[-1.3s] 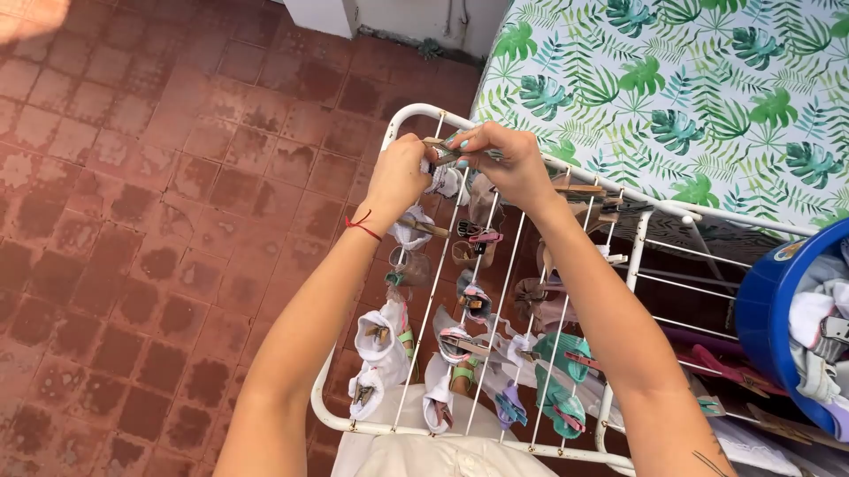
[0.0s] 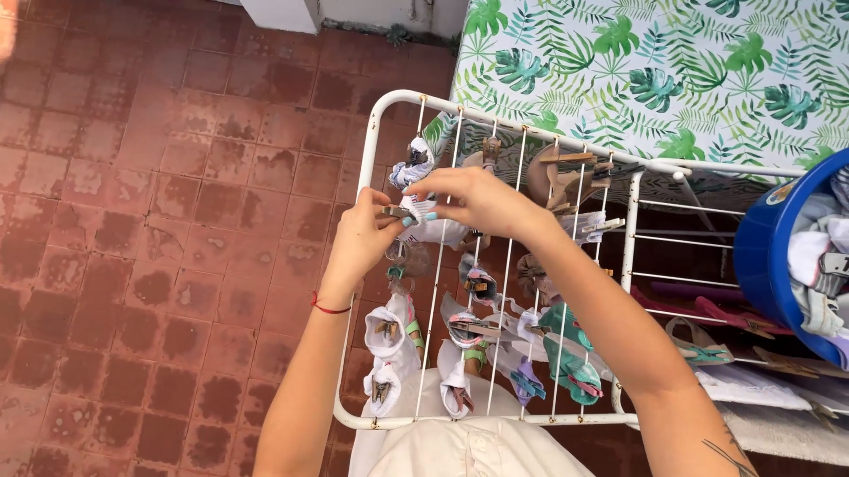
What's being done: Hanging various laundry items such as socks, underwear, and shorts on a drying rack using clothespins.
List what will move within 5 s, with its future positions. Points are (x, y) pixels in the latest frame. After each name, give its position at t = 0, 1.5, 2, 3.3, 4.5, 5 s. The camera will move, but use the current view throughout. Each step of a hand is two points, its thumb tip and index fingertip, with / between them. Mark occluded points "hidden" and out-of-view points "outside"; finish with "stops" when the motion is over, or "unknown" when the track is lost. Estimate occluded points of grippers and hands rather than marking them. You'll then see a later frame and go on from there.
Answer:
left hand: (405, 224)/(387, 207) outside outside outside outside outside
right hand: (432, 209)/(410, 195) outside outside outside outside outside

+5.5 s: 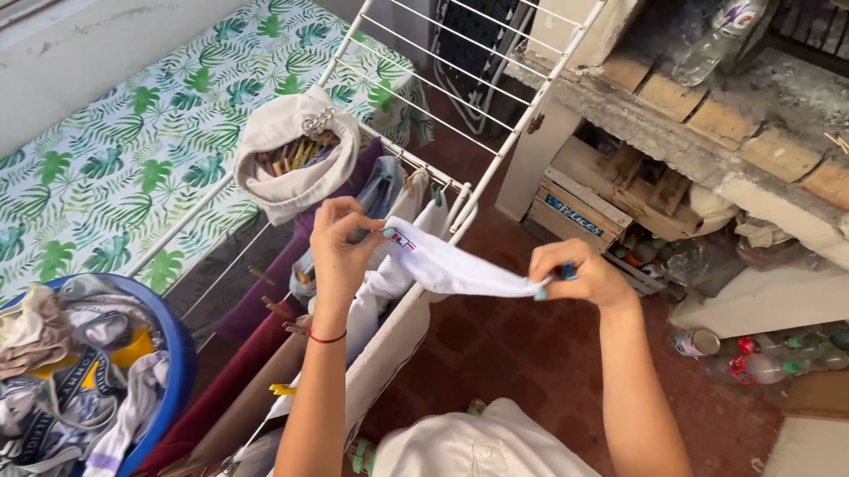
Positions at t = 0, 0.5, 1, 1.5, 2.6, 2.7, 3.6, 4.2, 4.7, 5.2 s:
white ankle sock with logo: (458, 269) (494, 196) (468, 120) (471, 150) (478, 159) (473, 161) (468, 160) (478, 142) (469, 159) (464, 160)
blue clothespin: (566, 272) (537, 170) (492, 118) (490, 146) (500, 116) (497, 127) (478, 138) stops
left hand: (387, 230)/(379, 225) (502, 191)/(507, 189) (444, 145)/(449, 145) (473, 150)/(475, 154) (473, 144)/(481, 144) (471, 140)/(478, 132) (465, 133)/(476, 117) (472, 147)/(483, 129) (483, 131)/(483, 131) (466, 125)/(466, 110)
right hand: (528, 298)/(534, 291) (500, 181)/(496, 174) (484, 117)/(483, 119) (482, 148)/(479, 146) (503, 93)/(495, 108) (501, 97)/(496, 114) (478, 139)/(487, 125) (524, 118)/(522, 132) (505, 126)/(505, 136) (581, 150)/(571, 148)

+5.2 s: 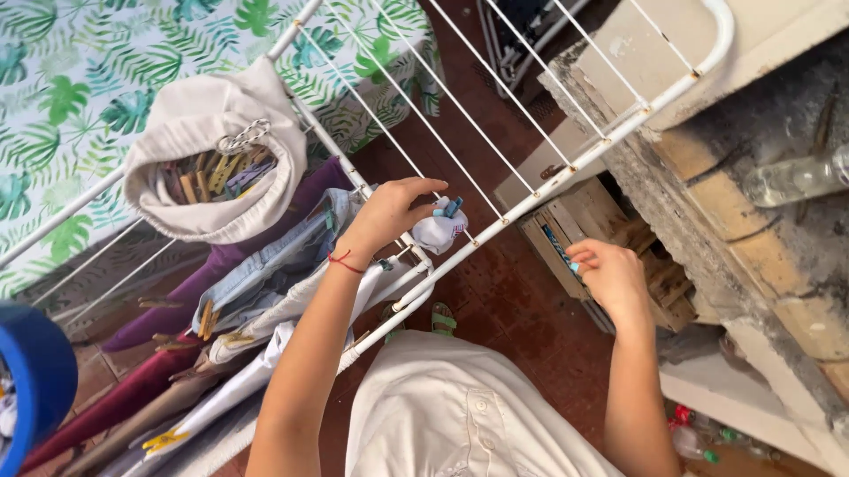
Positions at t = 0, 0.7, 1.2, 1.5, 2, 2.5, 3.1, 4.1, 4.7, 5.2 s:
cream underwear: hidden outside outside outside outside outside (292, 263) (340, 264) (336, 265) (321, 268)
left hand: (437, 211)/(444, 187) (254, 335)/(253, 343) outside outside outside outside (165, 334)/(178, 322) (262, 290)/(257, 286) (337, 317)/(332, 329) (313, 345)/(288, 326)
right hand: (579, 269)/(569, 259) (337, 273)/(342, 276) outside outside outside outside (409, 278)/(404, 273) (378, 232)/(369, 227) (350, 225)/(340, 218) (339, 179)/(331, 178)

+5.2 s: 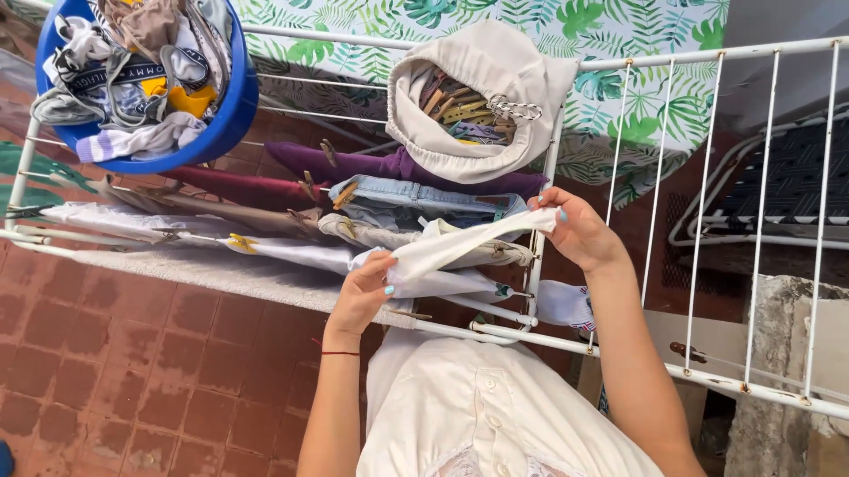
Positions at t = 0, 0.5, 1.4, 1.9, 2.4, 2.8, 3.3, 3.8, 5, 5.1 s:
cream underwear: (458, 248) (435, 208) (428, 193) (470, 194) (590, 246) (583, 263) (574, 246) (582, 252) (575, 243) (575, 243)
teal clothespin: hidden hidden hidden hidden (702, 239) (676, 290) (640, 258) (623, 248) stops
left hand: (396, 292)/(395, 262) (368, 242)/(351, 159) (413, 196)/(428, 191) (484, 167)/(509, 159) (613, 223)/(631, 231) (611, 248)/(618, 258) (607, 236)/(617, 255) (636, 221)/(641, 235) (578, 268)/(580, 278) (585, 263)/(589, 275)
right hand: (550, 208)/(539, 199) (551, 193)/(551, 196) (477, 140)/(472, 128) (477, 127)/(476, 122) (704, 262)/(717, 241) (670, 305)/(709, 310) (645, 267)/(672, 273) (614, 249)/(639, 251) outside outside

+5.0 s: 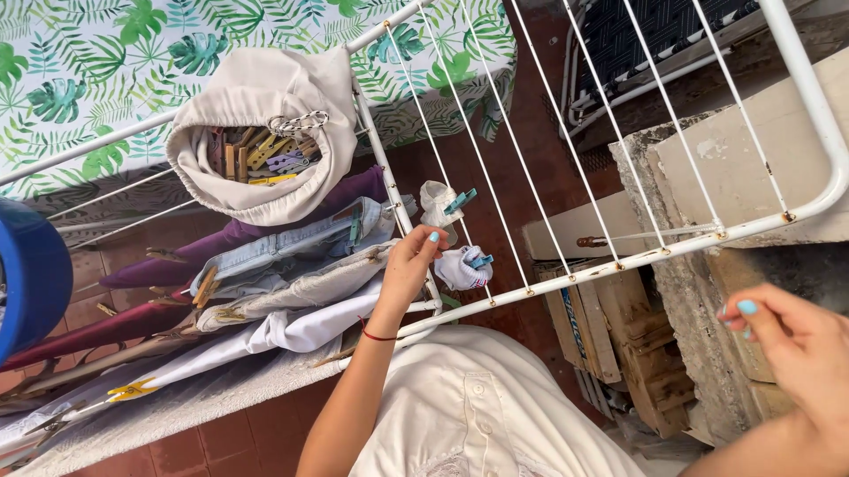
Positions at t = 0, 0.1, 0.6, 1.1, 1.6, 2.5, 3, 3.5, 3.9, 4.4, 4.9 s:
beige thong underwear: outside outside outside outside outside (315, 385) outside (508, 419) (460, 314) (451, 282) (450, 262)
left hand: (435, 235)/(446, 241) (438, 228)/(450, 236) (296, 232)/(296, 221) outside outside (334, 379)/(345, 373) outside (489, 421)/(487, 404) (321, 290)/(325, 294) (303, 250)/(300, 271) (351, 270)/(283, 279)
right hand: (748, 302)/(724, 314) (729, 345)/(710, 348) (408, 258)/(386, 227) outside outside (475, 438)/(489, 435) outside (630, 462)/(609, 452) (582, 350)/(598, 370) (597, 260)/(599, 251) (602, 209)/(600, 202)

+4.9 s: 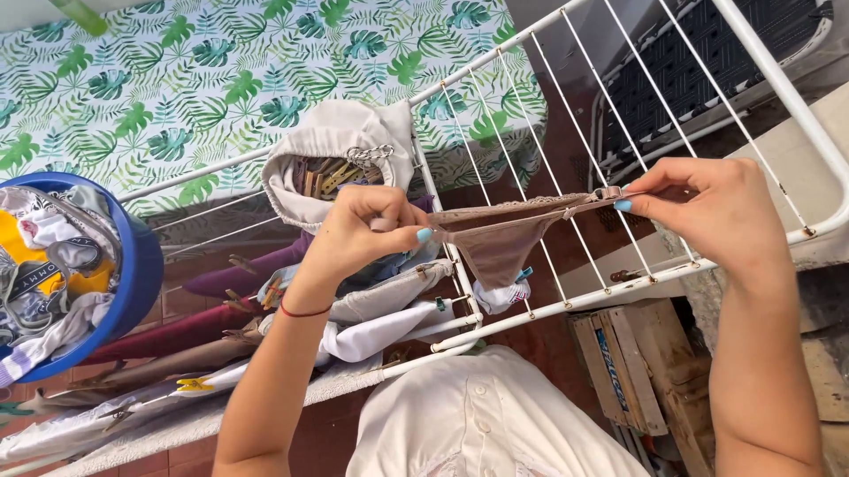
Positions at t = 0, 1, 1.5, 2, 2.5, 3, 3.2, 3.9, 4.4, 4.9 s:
beige thong underwear: (500, 238) (462, 219) (425, 234) (283, 268) (300, 227) (460, 188) (473, 192) (473, 196) (471, 186) (469, 185)
wooden clothespin: hidden hidden hidden (324, 177) (361, 155) (549, 180) (552, 188) (531, 186) (519, 175) (529, 186)
left hand: (425, 232)/(374, 233) (417, 241)/(410, 246) (385, 261)/(387, 236) (277, 276)/(290, 260) (294, 235)/(307, 222) (470, 175)/(473, 183) (487, 181)/(486, 184) (482, 179)/(500, 183) (488, 182)/(499, 177) (488, 185)/(486, 189)
right hand: (628, 204)/(625, 197) (535, 188)/(574, 181) (491, 197)/(511, 186) (330, 185)/(327, 178) (375, 159)/(381, 141) (561, 186)/(569, 167) (561, 193)/(570, 176) (542, 187)/(550, 179) (532, 176)/(539, 164) (543, 184)/(552, 171)

